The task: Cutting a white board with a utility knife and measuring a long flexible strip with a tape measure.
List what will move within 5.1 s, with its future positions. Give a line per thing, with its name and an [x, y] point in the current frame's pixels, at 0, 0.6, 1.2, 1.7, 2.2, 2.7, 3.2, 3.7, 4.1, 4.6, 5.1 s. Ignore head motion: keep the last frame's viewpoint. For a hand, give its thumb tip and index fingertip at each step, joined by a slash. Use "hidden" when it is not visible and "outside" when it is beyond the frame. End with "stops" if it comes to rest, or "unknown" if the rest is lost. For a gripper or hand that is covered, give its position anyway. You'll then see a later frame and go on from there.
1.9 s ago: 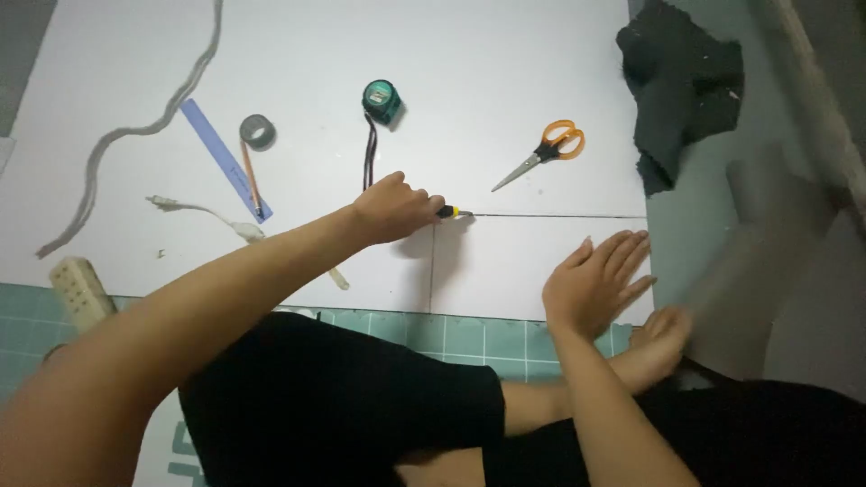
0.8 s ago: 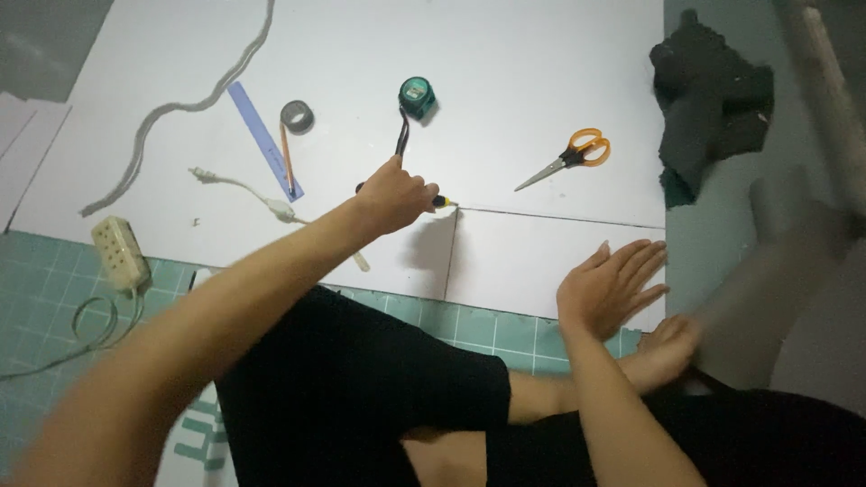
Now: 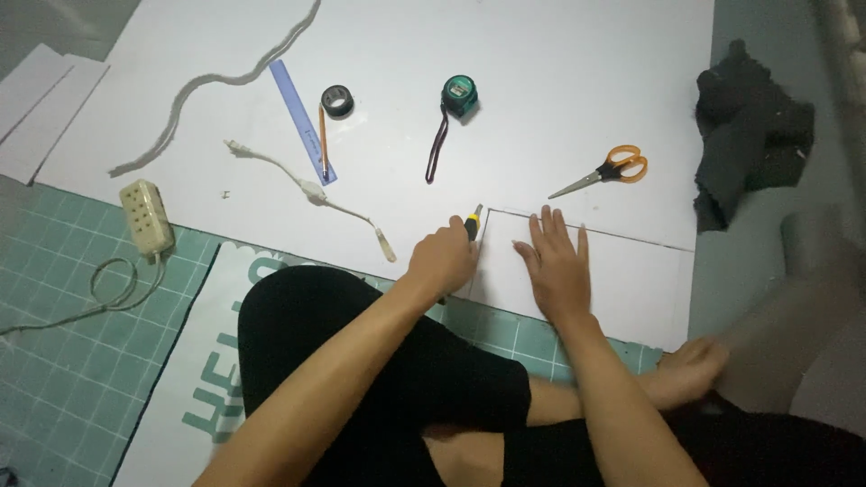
yellow and black utility knife: [467, 234] [477, 234] [481, 233] [481, 234] [483, 233] [478, 242] [474, 252] [476, 253] [474, 254] [474, 259] [457, 309]
left hand: [472, 247]/[457, 236] [479, 249]/[467, 240] [482, 247]/[470, 239] [482, 245]/[474, 241] [484, 250]/[477, 249] [479, 262]/[474, 259] [476, 263]/[472, 271] [475, 267]/[471, 271] [476, 267]/[472, 272] [476, 271]/[470, 271] [473, 285]/[468, 281]
right hand: [516, 242]/[531, 216] [517, 238]/[525, 213] [516, 238]/[525, 214] [514, 237]/[513, 213] [497, 243]/[501, 220] [498, 241]/[500, 219] [494, 243]/[499, 221] [497, 242]/[501, 219] stops

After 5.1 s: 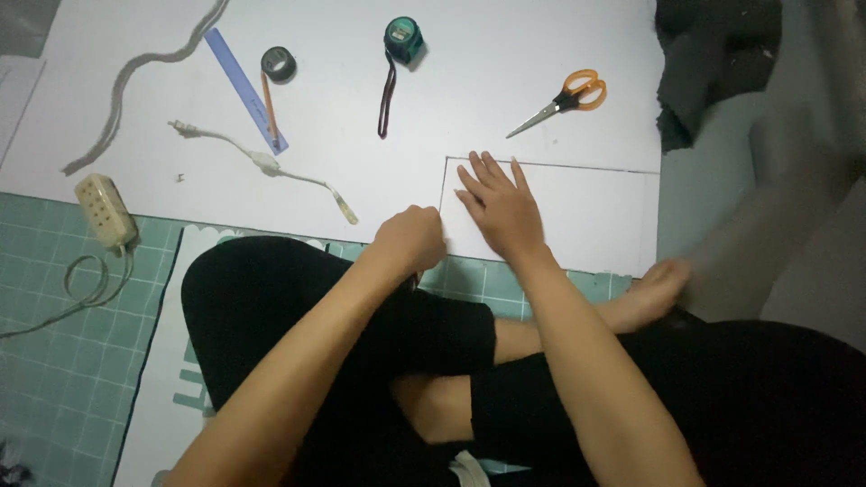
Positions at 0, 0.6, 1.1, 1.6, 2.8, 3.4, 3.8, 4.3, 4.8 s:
yellow and black utility knife: [419, 268] [412, 277] [394, 269] [401, 165] [626, 172] [636, 174] [635, 175] [593, 174] [555, 173]
left hand: [431, 241]/[427, 238] [428, 263]/[423, 256] [422, 256]/[418, 253] [427, 182]/[406, 153] [616, 182]/[620, 168] [616, 178]/[626, 166] [616, 184]/[627, 169] [573, 180]/[579, 167] [541, 176]/[544, 168]
right hand: [455, 191]/[458, 168] [455, 192]/[459, 170] [469, 183]/[480, 157] [616, 147]/[608, 142] [622, 205]/[679, 193] [623, 196]/[680, 191] [608, 196]/[677, 195] [637, 196]/[682, 193] [644, 194]/[685, 192]

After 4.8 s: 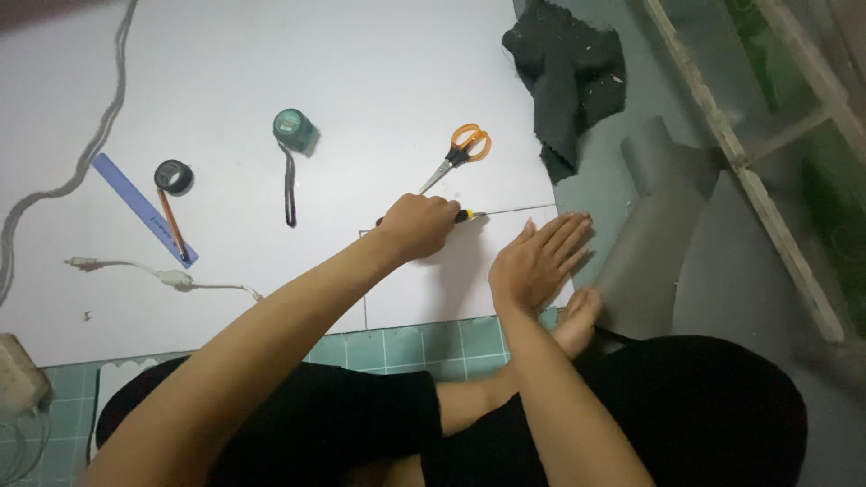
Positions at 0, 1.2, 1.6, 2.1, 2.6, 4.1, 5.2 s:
yellow and black utility knife: [456, 216] [414, 256] [415, 248] [225, 260] [264, 272] [531, 208] [532, 207]
left hand: [443, 222]/[446, 213] [412, 267]/[402, 233] [418, 261]/[401, 230] [241, 266]/[241, 256] [280, 276]/[275, 260] [515, 222]/[528, 200] [516, 223]/[528, 202]
right hand: [533, 221]/[568, 212] [514, 198]/[518, 202] [571, 153]/[580, 162] [683, 164]/[685, 155] [549, 239]/[547, 236] [501, 249]/[549, 223] [496, 258]/[549, 222]

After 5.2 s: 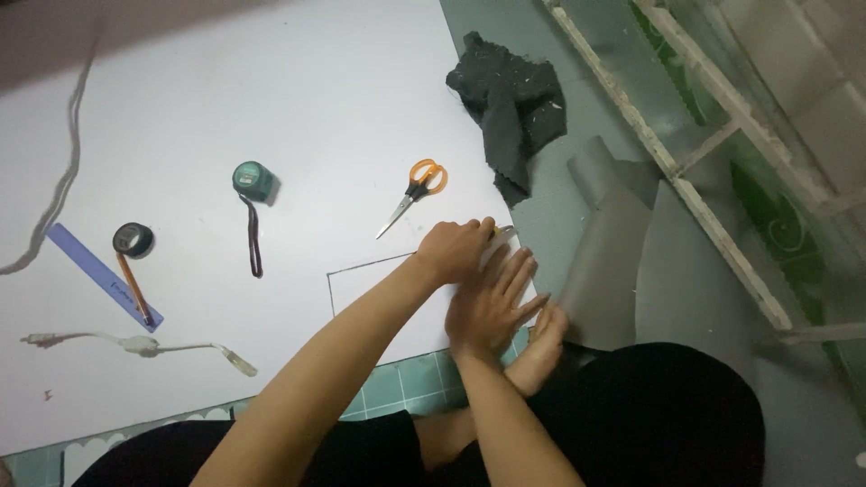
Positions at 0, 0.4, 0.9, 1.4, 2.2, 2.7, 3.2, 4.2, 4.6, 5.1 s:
yellow and black utility knife: [487, 234] [483, 236] [472, 240] [436, 248] [335, 271] [311, 273] [297, 270] [327, 294] [328, 291] [335, 292]
left hand: [474, 250]/[484, 229] [476, 247]/[490, 228] [461, 253]/[474, 229] [428, 256]/[436, 237] [328, 279]/[335, 258] [308, 278]/[302, 273] [300, 279]/[293, 268] [337, 303]/[324, 299] [337, 302]/[325, 300] [341, 303]/[335, 304]
right hand: [460, 286]/[504, 246] [467, 280]/[503, 245] [470, 271]/[503, 248] [475, 270]/[503, 250] [480, 270]/[507, 251] [477, 270]/[505, 251] [476, 269]/[512, 253] [339, 300]/[336, 273] stops

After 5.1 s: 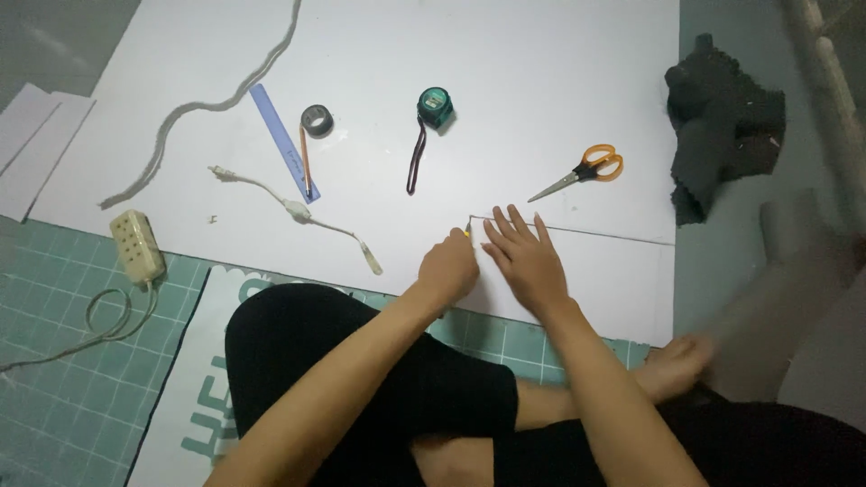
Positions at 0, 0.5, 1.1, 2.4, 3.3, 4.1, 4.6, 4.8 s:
yellow and black utility knife: [464, 241] [457, 261] [458, 260] [428, 325] [406, 219] [414, 222] [418, 213] [426, 220]
left hand: [466, 252]/[458, 251] [459, 270]/[456, 276] [459, 271]/[452, 276] [439, 326]/[435, 324] [417, 205]/[410, 207] [423, 211]/[414, 210] [432, 216]/[414, 206] [428, 236]/[416, 227]
right hand: [481, 245]/[482, 222] [481, 243]/[482, 221] [483, 243]/[483, 220] [482, 245]/[483, 222] [464, 248]/[459, 235] [469, 241]/[464, 235] [608, 211]/[624, 205] [733, 214]/[748, 199]

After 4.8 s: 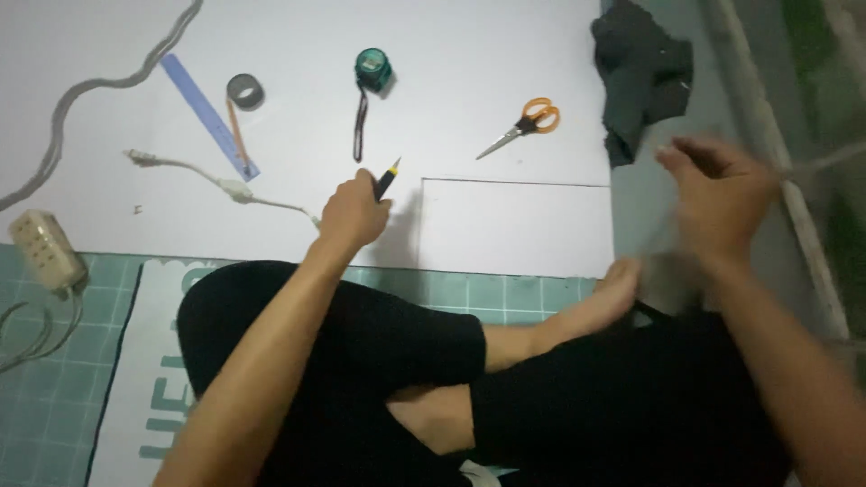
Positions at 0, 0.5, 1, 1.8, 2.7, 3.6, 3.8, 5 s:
yellow and black utility knife: [382, 187] [387, 183] [392, 184] [463, 199] [553, 180] [581, 188] [600, 191] [601, 199]
left hand: [386, 203]/[372, 195] [389, 200]/[375, 179] [395, 203]/[383, 181] [441, 207]/[448, 199] [548, 203]/[538, 181] [577, 198]/[577, 181] [593, 198]/[597, 186] [578, 214]/[603, 191]
right hand: [667, 156]/[678, 141] [670, 172]/[688, 161] [656, 192]/[667, 177] [660, 196]/[665, 176] [602, 205]/[612, 185] [580, 218]/[636, 214] [580, 219]/[639, 211] [550, 235]/[630, 214]

